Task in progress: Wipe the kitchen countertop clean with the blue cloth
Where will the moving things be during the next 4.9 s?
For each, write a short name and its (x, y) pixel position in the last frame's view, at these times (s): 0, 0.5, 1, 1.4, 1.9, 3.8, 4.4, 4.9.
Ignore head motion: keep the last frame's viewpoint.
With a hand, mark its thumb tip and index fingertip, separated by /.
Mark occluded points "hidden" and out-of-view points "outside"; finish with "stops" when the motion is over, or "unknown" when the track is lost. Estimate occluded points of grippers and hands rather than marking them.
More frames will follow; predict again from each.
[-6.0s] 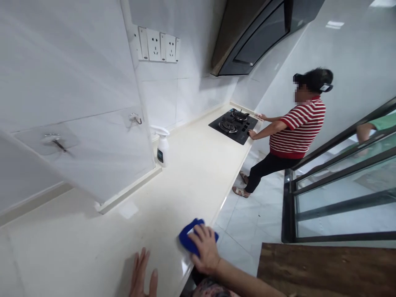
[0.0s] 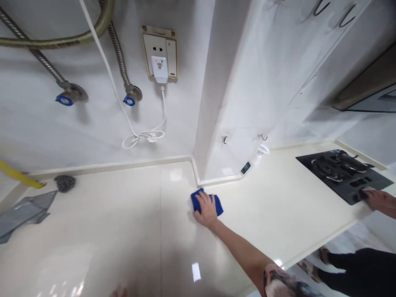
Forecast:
blue cloth: (206, 204) (194, 252) (263, 249) (305, 235) (291, 240) (318, 214) (211, 217) (249, 197)
right hand: (196, 214)/(195, 196) (185, 290)/(178, 273) (260, 273)/(251, 246) (298, 250)/(291, 231) (279, 237)/(280, 223) (304, 206)/(309, 201) (204, 235)/(201, 213) (246, 191)/(247, 185)

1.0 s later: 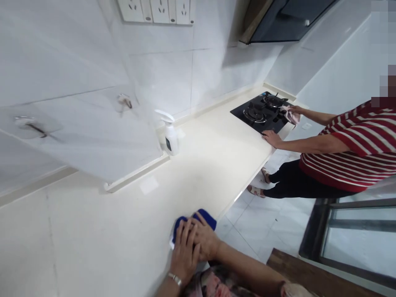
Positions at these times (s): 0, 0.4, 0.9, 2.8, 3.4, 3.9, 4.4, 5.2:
blue cloth: (194, 226) (231, 191) (219, 202) (242, 165) (130, 227) (179, 179) (146, 186) (159, 215)
left hand: (194, 246)/(194, 227) (239, 206)/(238, 191) outside (98, 267)/(77, 263) (94, 273)/(77, 268) (94, 275)/(78, 270) (96, 276)/(80, 271) unknown
right hand: (189, 254)/(179, 233) (228, 206)/(221, 192) (209, 205)/(211, 191) (232, 163)/(237, 156) (118, 257)/(112, 232) (173, 175)/(176, 167) (138, 183)/(147, 169) (164, 219)/(153, 206)

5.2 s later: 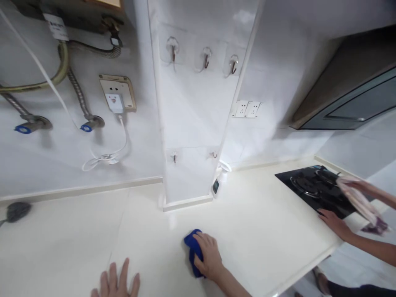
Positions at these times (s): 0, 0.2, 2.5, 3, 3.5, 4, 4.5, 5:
blue cloth: (196, 251) (230, 240) (163, 233) (160, 195) (163, 203) (169, 247) (141, 293) (127, 290)
right hand: (198, 259)/(193, 237) (229, 229)/(228, 221) (154, 237)/(156, 222) (152, 195)/(154, 189) (152, 200)/(155, 197) (160, 248)/(161, 232) (152, 256)/(140, 269) (148, 264)/(148, 254)

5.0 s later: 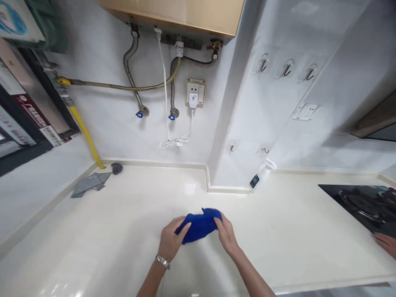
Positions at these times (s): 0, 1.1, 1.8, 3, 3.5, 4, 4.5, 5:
blue cloth: (199, 226) (194, 227) (178, 244) (151, 184) (148, 189) (146, 236) (91, 238) (36, 274)
left hand: (188, 222)/(188, 218) (178, 203)/(174, 195) outside unknown
right hand: (213, 214)/(208, 210) (219, 208)/(213, 212) (205, 229)/(200, 226) (151, 182)/(146, 174) (144, 189)/(143, 179) (145, 241)/(137, 224) (74, 246)/(76, 224) (13, 280)/(30, 250)

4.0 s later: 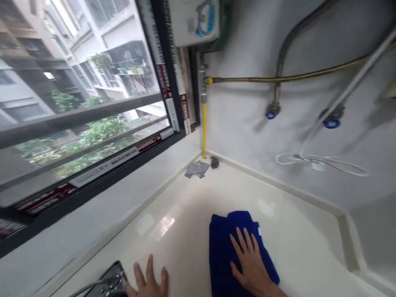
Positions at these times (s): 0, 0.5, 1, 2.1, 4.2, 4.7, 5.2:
blue cloth: (238, 252) (194, 212) (167, 215) outside outside hidden outside
right hand: (235, 255)/(231, 231) (184, 210)/(188, 194) (159, 211)/(167, 196) outside outside unknown

